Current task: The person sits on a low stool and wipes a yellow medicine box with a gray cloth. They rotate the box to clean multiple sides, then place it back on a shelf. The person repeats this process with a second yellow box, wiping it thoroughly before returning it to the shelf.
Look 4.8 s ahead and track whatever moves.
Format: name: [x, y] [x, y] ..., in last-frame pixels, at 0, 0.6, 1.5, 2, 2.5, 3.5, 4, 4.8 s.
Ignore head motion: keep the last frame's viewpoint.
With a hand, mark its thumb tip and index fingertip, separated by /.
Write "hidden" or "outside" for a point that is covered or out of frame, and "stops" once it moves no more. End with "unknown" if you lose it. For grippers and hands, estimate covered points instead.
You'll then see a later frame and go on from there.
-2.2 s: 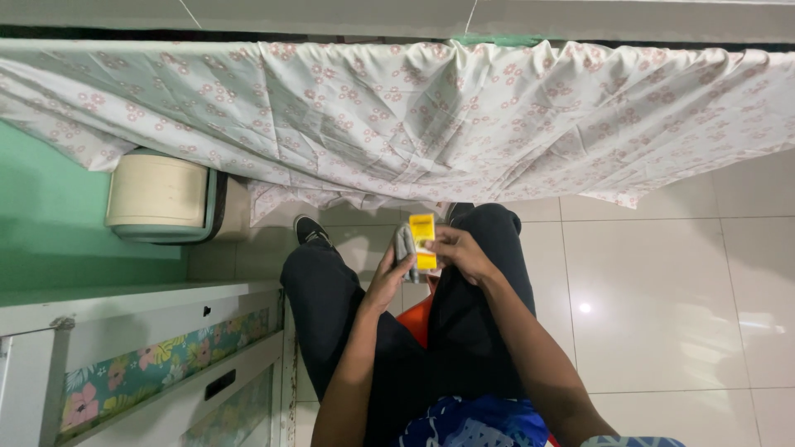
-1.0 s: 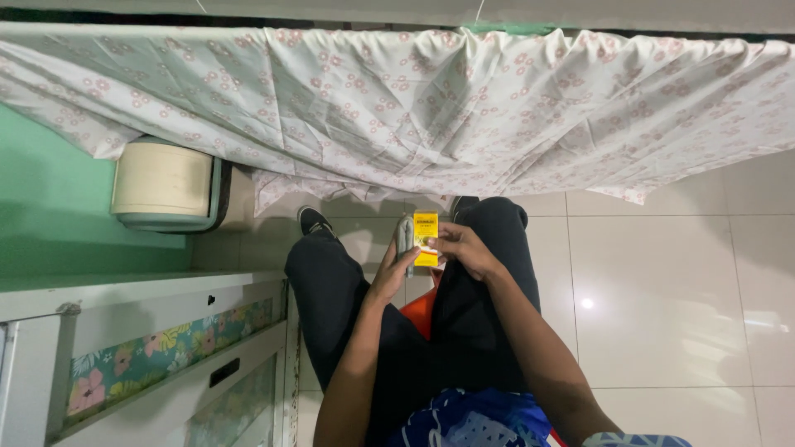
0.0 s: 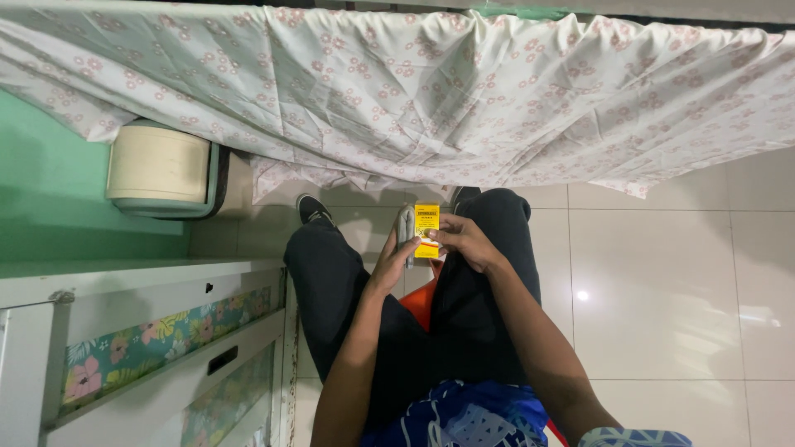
yellow medicine box: [427, 231] [427, 232] [427, 232] [427, 234] [428, 236] [522, 227] [651, 323] outside
folded gray cloth: [406, 231] [406, 231] [406, 232] [406, 231] [407, 234] [496, 227] [632, 311] outside
left hand: [424, 232]/[412, 206] [419, 236]/[407, 205] [418, 238]/[404, 207] [423, 232]/[410, 207] [424, 233]/[415, 210] [523, 245]/[501, 189] [650, 354]/[657, 274] outside
right hand: [427, 234]/[426, 222] [427, 235]/[426, 223] [428, 235]/[426, 223] [428, 238]/[426, 226] [428, 240]/[427, 228] [521, 230]/[520, 208] [641, 334]/[658, 305] outside

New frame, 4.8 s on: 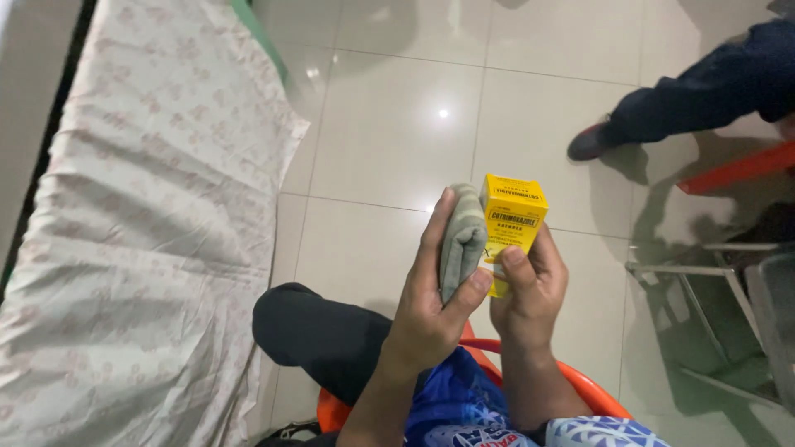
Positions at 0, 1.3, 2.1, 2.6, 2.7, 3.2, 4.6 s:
yellow medicine box: [511, 231] [205, 375] outside outside outside outside outside
folded gray cloth: [462, 241] outside outside outside outside outside outside
left hand: [486, 277]/[449, 194] outside/[79, 424] outside outside outside outside outside
right hand: [510, 249]/[506, 212] [216, 413]/[193, 357] outside outside/[137, 440] outside/[138, 434] outside/[137, 434] outside/[150, 430]

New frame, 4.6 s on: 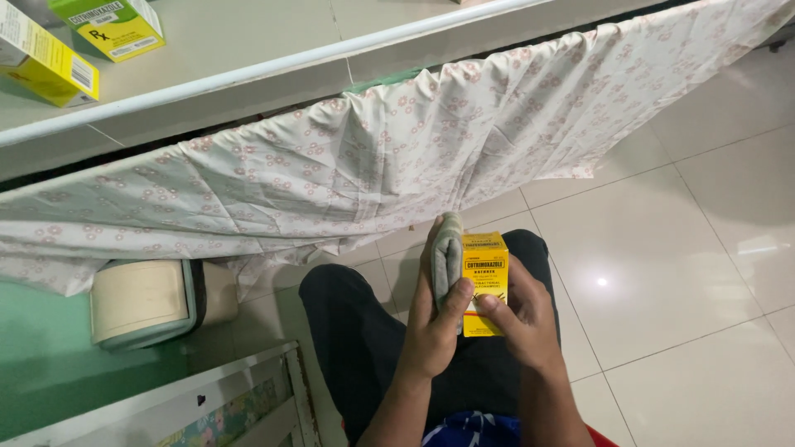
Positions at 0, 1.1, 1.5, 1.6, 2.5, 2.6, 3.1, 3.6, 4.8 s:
yellow medicine box: [486, 282] [496, 281] [497, 280] [499, 275] [495, 266] [491, 273] [474, 272] [467, 265] [475, 272]
folded gray cloth: [447, 262] [457, 269] [456, 269] [460, 269] [456, 265] [452, 266] [435, 258] [431, 257] [437, 267]
left hand: [468, 287]/[442, 228] [479, 296]/[454, 232] [476, 296]/[451, 233] [478, 296]/[453, 235] [475, 291]/[451, 232] [470, 290]/[446, 232] [457, 281]/[432, 225] [463, 267]/[427, 223] [459, 284]/[436, 233]
right hand: [485, 300]/[481, 256] [494, 297]/[489, 258] [497, 297]/[491, 259] [496, 297]/[492, 259] [490, 284]/[487, 253] [488, 293]/[483, 255] [472, 292]/[469, 247] [460, 280]/[464, 234] [470, 288]/[469, 249]

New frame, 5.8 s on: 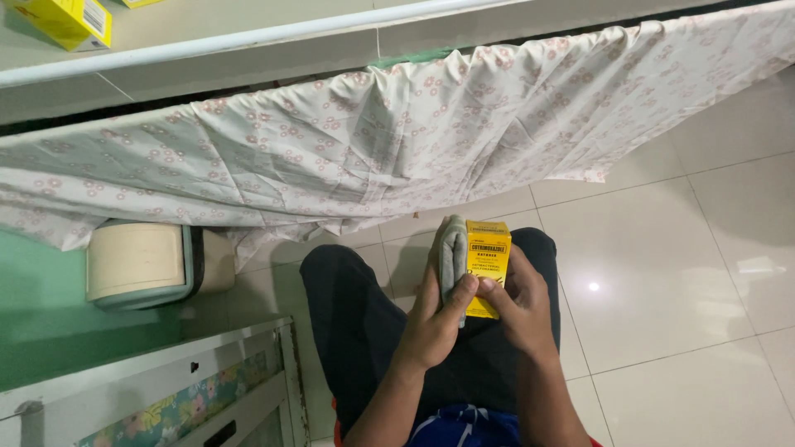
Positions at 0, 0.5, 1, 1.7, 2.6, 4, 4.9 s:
yellow medicine box: [487, 267] [484, 269] [483, 268] [474, 274] [479, 270] [493, 252] [477, 263]
folded gray cloth: [453, 261] [451, 262] [448, 262] [438, 254] [442, 255] [459, 264] [443, 256]
right hand: [481, 283]/[482, 243] [482, 285]/[483, 243] [481, 284]/[482, 242] [471, 286]/[469, 251] [474, 282]/[474, 248] [486, 265]/[481, 238] [475, 275]/[474, 243]

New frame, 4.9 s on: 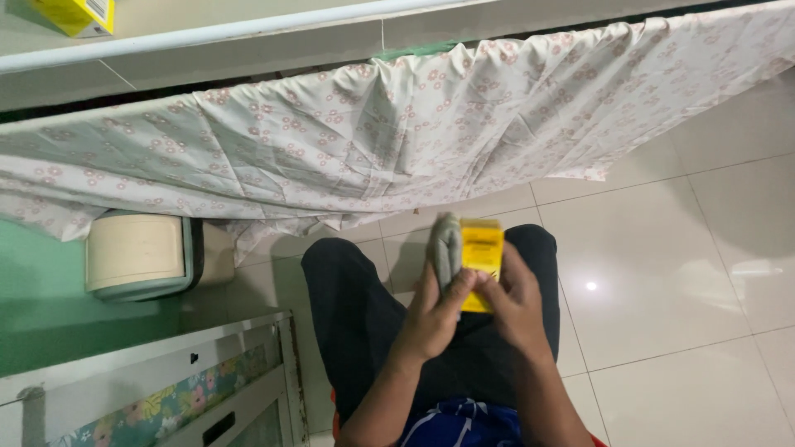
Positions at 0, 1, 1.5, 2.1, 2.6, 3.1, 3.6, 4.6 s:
yellow medicine box: [481, 262] [480, 270] [470, 274] [472, 262] [466, 271] [466, 272] [480, 255] [469, 265]
folded gray cloth: [447, 255] [446, 250] [437, 251] [439, 248] [434, 243] [436, 245] [445, 252] [437, 248]
left hand: [481, 271]/[449, 218] [476, 266]/[445, 215] [467, 266]/[431, 214] [473, 261]/[438, 214] [468, 251]/[436, 207] [458, 258]/[433, 210] [459, 269]/[440, 223] [469, 255]/[435, 212]
right hand: [479, 273]/[477, 241] [474, 279]/[474, 245] [463, 282]/[464, 250] [468, 272]/[468, 239] [465, 280]/[464, 241] [459, 279]/[467, 241] [472, 285]/[489, 239] [448, 297]/[472, 238]

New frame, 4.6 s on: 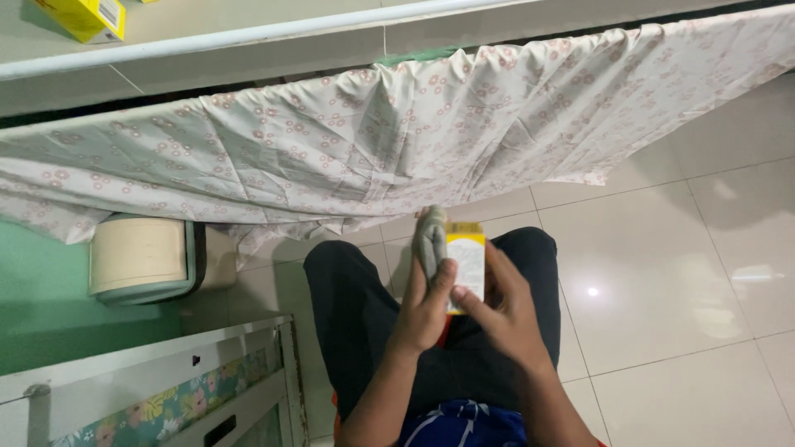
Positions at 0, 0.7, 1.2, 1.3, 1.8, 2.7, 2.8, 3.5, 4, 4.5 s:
yellow medicine box: [466, 266] [471, 259] [469, 280] [503, 271] [580, 371] outside outside [449, 294] [397, 298] [373, 320]
folded gray cloth: [432, 248] [438, 252] [438, 256] [460, 275] [555, 349] [649, 446] [635, 422] [408, 307] [355, 315] [330, 321]
left hand: [464, 255]/[430, 213] [458, 274]/[445, 225] [453, 280]/[450, 223] [467, 304]/[467, 239] [569, 394]/[580, 313] outside/[674, 416] outside/[661, 388] [423, 336]/[414, 274] [371, 344]/[353, 279] [344, 346]/[328, 282]
right hand: [446, 298]/[468, 238] [465, 288]/[474, 239] [454, 309]/[466, 271] [477, 303]/[496, 265] [538, 385]/[580, 367] outside outside/[657, 438] [437, 325]/[446, 280] [389, 327]/[393, 286] [366, 354]/[370, 306]

